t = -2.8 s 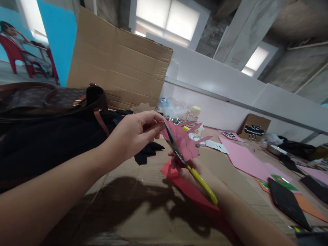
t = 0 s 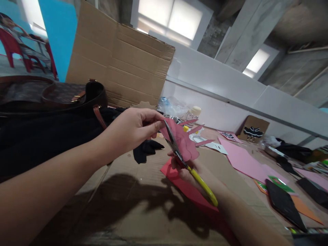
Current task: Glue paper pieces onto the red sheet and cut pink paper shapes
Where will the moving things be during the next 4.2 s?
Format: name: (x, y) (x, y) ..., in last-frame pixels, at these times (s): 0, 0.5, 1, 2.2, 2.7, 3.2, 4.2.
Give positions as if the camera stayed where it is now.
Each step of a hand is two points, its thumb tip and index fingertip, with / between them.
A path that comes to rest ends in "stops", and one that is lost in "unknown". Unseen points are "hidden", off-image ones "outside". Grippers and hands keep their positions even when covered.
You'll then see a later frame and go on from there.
right hand: (174, 171)/(172, 165) (174, 170)/(170, 158) (174, 174)/(173, 163) (174, 173)/(176, 169) (174, 174)/(172, 163) (175, 170)/(170, 159) (177, 170)/(175, 170)

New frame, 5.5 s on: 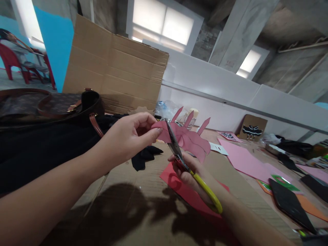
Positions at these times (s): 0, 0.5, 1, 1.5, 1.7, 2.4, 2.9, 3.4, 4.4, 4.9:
pink paper cutout with three spikes: (183, 138) (185, 133) (186, 132) (186, 131) (185, 130) (183, 132) (183, 134) (182, 131) (181, 127) (181, 127)
left hand: (164, 130)/(157, 135) (165, 131)/(157, 135) (164, 131)/(156, 137) (166, 132)/(156, 138) (166, 132)/(157, 138) (166, 132)/(146, 146) (166, 135)/(162, 139) (166, 132)/(155, 145) stops
right hand: (178, 174)/(170, 163) (180, 171)/(171, 161) stops

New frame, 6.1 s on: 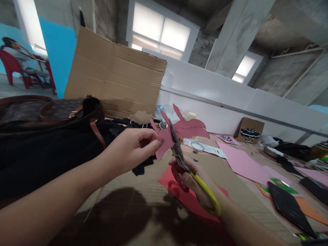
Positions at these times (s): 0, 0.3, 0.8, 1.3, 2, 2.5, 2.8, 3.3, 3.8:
left hand: (163, 141)/(153, 155) (163, 142)/(151, 155) (164, 136)/(154, 147) (163, 136)/(152, 151) (164, 139)/(150, 152) (164, 139)/(152, 152) (165, 140)/(150, 152) (164, 140)/(151, 152) (163, 141)/(154, 153)
right hand: (182, 173)/(170, 165) (180, 174)/(171, 166) (179, 177)/(168, 168) (177, 178)/(168, 169) (178, 179)/(168, 169) (178, 179)/(168, 170) (177, 178)/(168, 169) (179, 178)/(168, 168) (181, 176)/(167, 167)

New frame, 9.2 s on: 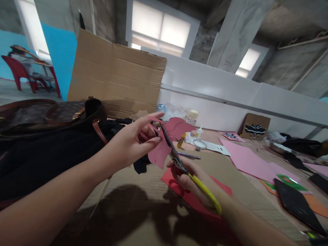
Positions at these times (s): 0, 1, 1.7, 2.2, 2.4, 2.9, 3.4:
left hand: (162, 139)/(163, 118) (165, 135)/(160, 122) (166, 137)/(161, 137) (166, 137)/(162, 136) (165, 137)/(162, 136) (165, 136)/(161, 137) (165, 135)/(158, 138)
right hand: (176, 176)/(168, 167) (176, 177)/(168, 169) (176, 177)/(169, 171) (179, 175)/(172, 175) (178, 175)/(173, 175) stops

